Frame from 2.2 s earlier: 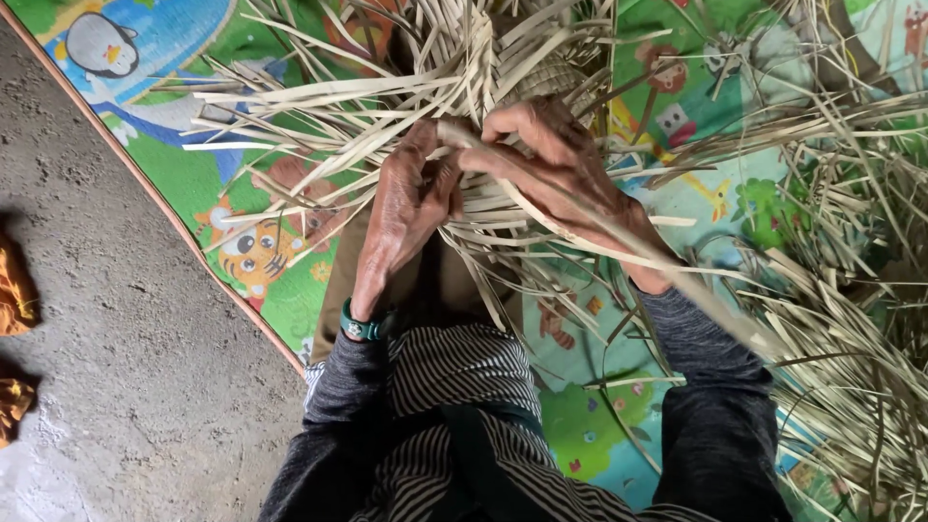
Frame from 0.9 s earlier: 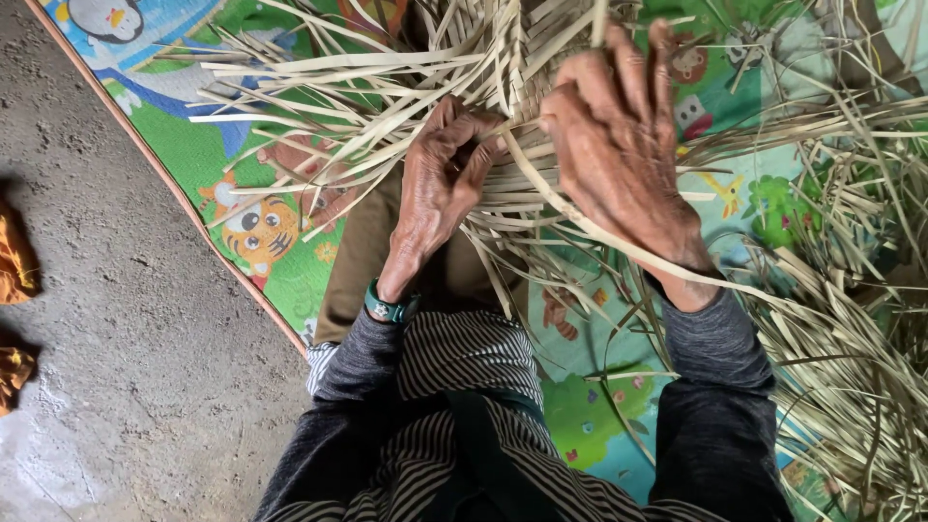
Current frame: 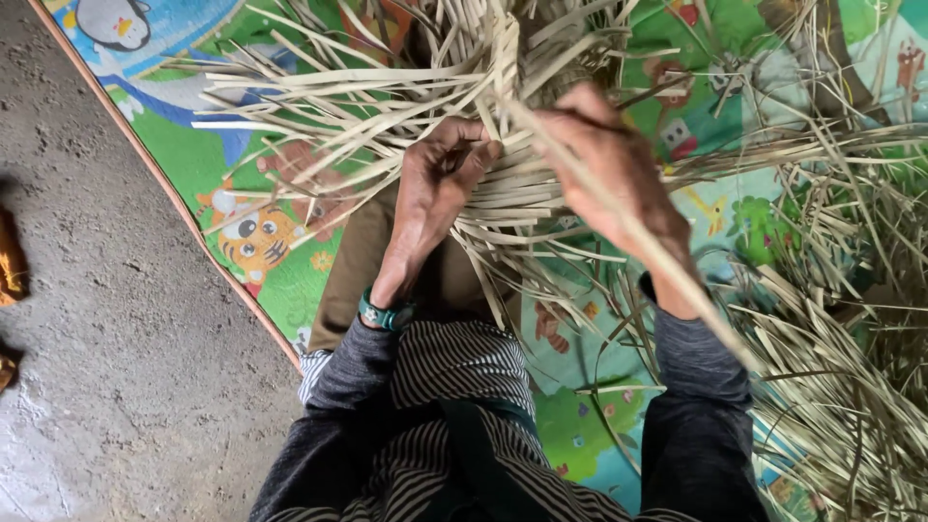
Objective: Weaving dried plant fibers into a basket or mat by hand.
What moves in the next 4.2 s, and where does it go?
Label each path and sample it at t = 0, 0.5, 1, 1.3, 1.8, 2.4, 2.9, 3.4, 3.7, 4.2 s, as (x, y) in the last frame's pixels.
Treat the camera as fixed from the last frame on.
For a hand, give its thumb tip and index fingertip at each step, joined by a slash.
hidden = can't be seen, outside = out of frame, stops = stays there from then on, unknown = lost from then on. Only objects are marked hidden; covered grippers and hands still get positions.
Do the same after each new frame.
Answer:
partly woven dried-fiber basket: (508, 109) (502, 104) (503, 107) (500, 113) (490, 114) (495, 120) (490, 120) (494, 118) (506, 119) (480, 106)
left hand: (496, 146)/(492, 148) (494, 152)/(495, 151) (479, 165)/(488, 172) (483, 146)/(485, 145) (486, 159)/(490, 145) (489, 169)/(481, 155) (497, 168)/(492, 159) (501, 155)/(487, 166) (491, 139)/(474, 170) (488, 138)/(460, 165)
right hand: (559, 136)/(556, 131) (497, 145)/(506, 115) (493, 125)/(513, 134) (531, 209)/(510, 207) (535, 105)/(488, 93) (509, 134)/(513, 133) (518, 123)/(524, 133) (531, 126)/(541, 145) (603, 89)/(613, 92) (483, 137)/(474, 100)

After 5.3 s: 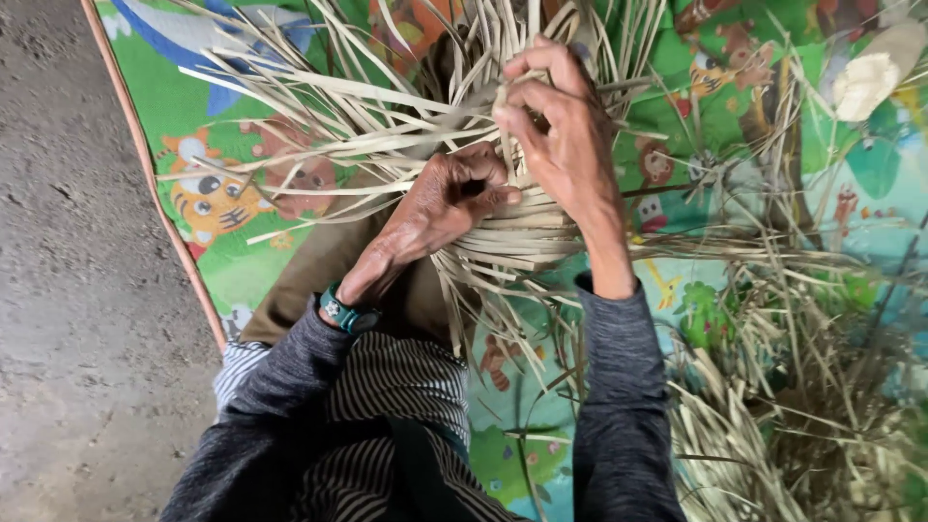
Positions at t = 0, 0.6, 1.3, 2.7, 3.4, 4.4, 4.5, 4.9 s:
partly woven dried-fiber basket: (519, 152) (489, 159) (475, 166) (485, 157) (492, 169) (453, 181) (432, 190) (428, 190)
left hand: (519, 198)/(497, 205) (578, 144)/(556, 155) (423, 226)/(428, 186) (477, 199)/(473, 193) (495, 223)/(480, 215) (425, 196)/(419, 162) (401, 144)/(386, 94) (467, 135)/(475, 102)
right hand: (497, 108)/(504, 119) (626, 140)/(621, 106) (504, 183)/(505, 176) (528, 202)/(525, 181) (526, 164)/(483, 165) (573, 82)/(532, 83) (524, 152)/(503, 153) (437, 273)/(417, 273)

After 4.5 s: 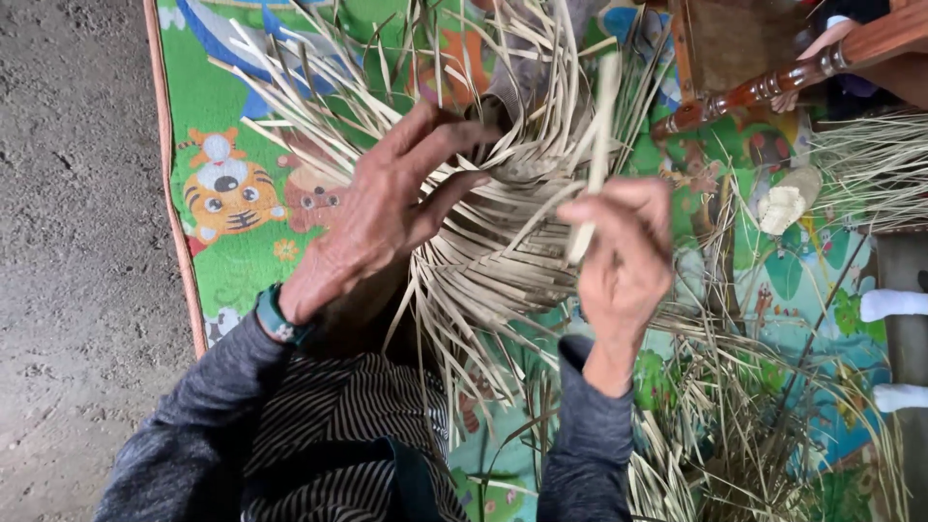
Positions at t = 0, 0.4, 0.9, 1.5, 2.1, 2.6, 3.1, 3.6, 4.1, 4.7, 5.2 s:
partly woven dried-fiber basket: (508, 220) (517, 219) (518, 210) (514, 213) (527, 208) (520, 205) (519, 208) (508, 216) stops
left hand: (488, 178)/(492, 137) (539, 182)/(563, 158) (509, 138)/(525, 122) (511, 154)/(503, 129) (514, 191)/(511, 187) (531, 231)/(523, 220) (504, 202)/(486, 199) (491, 211)/(485, 217) (447, 241)/(480, 230) (488, 243)/(480, 242) (483, 260)/(478, 242)
right hand: (592, 204)/(573, 201) (534, 285)/(507, 285) (664, 262)/(661, 235) (559, 256)/(567, 220) (499, 274)/(491, 255) (535, 239)/(534, 230) (558, 231)/(556, 218) (532, 241)/(541, 242) (545, 261)/(547, 261) (527, 262)/(524, 265) (528, 253)/(527, 255)

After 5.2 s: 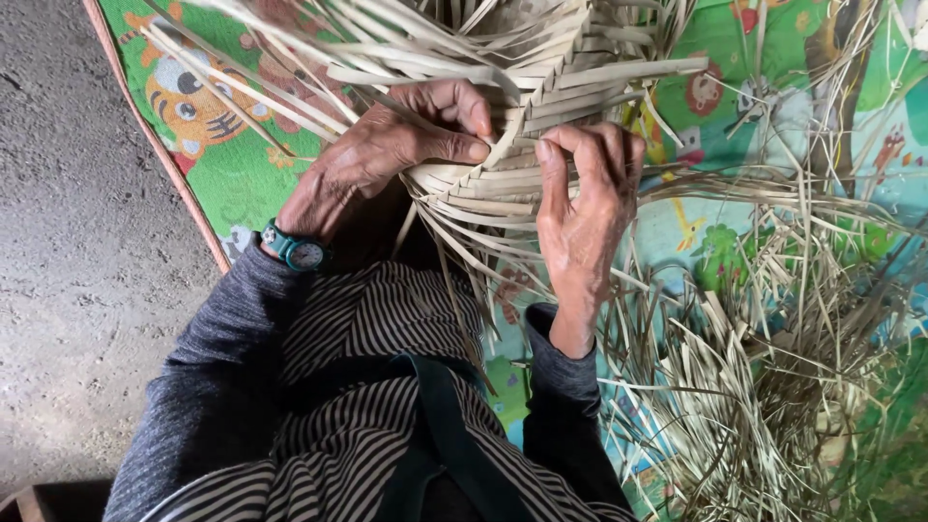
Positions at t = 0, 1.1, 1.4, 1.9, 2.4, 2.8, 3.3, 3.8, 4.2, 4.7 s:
left hand: (490, 157)/(481, 132) (497, 151)/(494, 128) (491, 158)/(486, 158) (509, 166)/(512, 145) (511, 168)/(515, 138) (503, 143)/(511, 141) (493, 162)/(490, 139) (500, 161)/(506, 128) (514, 168)/(509, 143) (511, 161)/(508, 153)
right hand: (550, 142)/(549, 145) (534, 130)/(541, 135) (534, 137)/(543, 141) (551, 136)/(549, 141) (534, 129)/(542, 136) (540, 144)/(535, 145) (536, 149)/(534, 149) (542, 148)/(537, 146) (551, 144)/(547, 143) (482, 225)/(482, 207)

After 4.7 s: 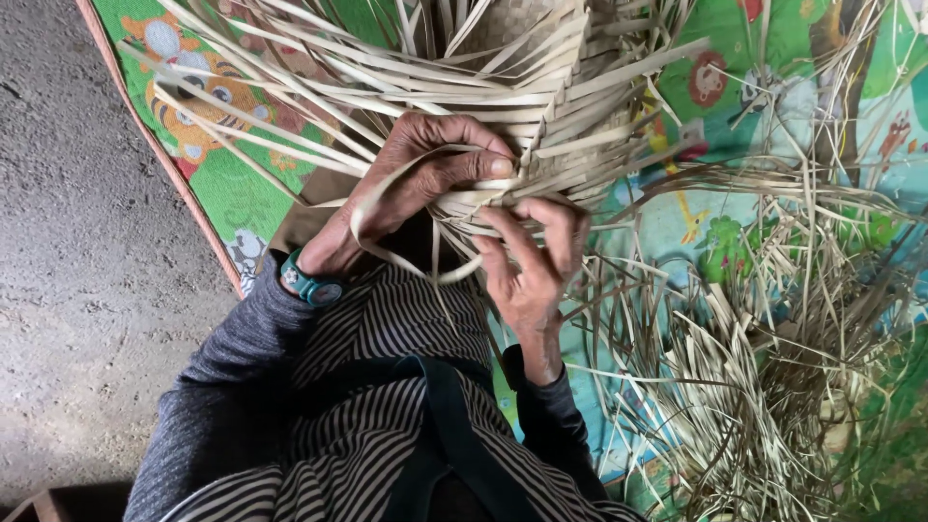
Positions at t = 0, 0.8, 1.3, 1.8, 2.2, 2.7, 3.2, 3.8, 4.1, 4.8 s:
partly woven dried-fiber basket: (525, 104) (520, 92) (527, 94) (525, 96) (527, 89) (534, 86) (532, 88) (534, 69) (537, 81) (544, 88)
left hand: (516, 166)/(513, 157) (449, 155)/(473, 121) (492, 177)/(495, 165) (493, 147)/(501, 147) (519, 149)/(525, 153) (528, 156)/(533, 152) (528, 150)/(533, 145) (530, 159)/(527, 144) (530, 157)/(526, 144) (519, 150)/(526, 141)
right hand: (486, 228)/(486, 210) (516, 177)/(514, 171) (512, 177)/(520, 166) (525, 172)/(536, 148) (527, 174)/(539, 150) (537, 172)/(546, 151) (532, 164)/(538, 148) (526, 164)/(533, 149) (533, 162)/(538, 148) (536, 164)/(540, 148)

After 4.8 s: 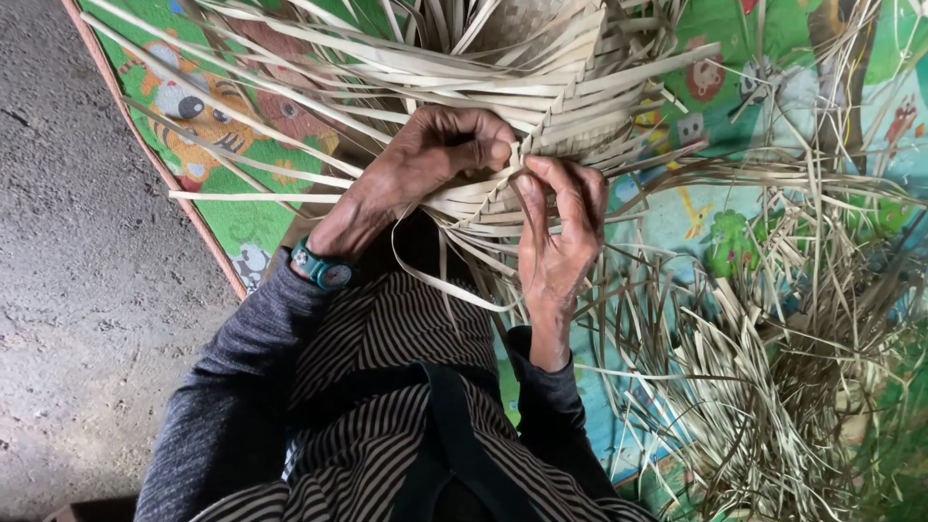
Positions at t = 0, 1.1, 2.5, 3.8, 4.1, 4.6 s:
left hand: (512, 160)/(519, 150) (522, 170)/(524, 158) (512, 167)/(508, 164) (509, 178)/(511, 164) (516, 178)/(518, 166) (529, 180)/(529, 174)

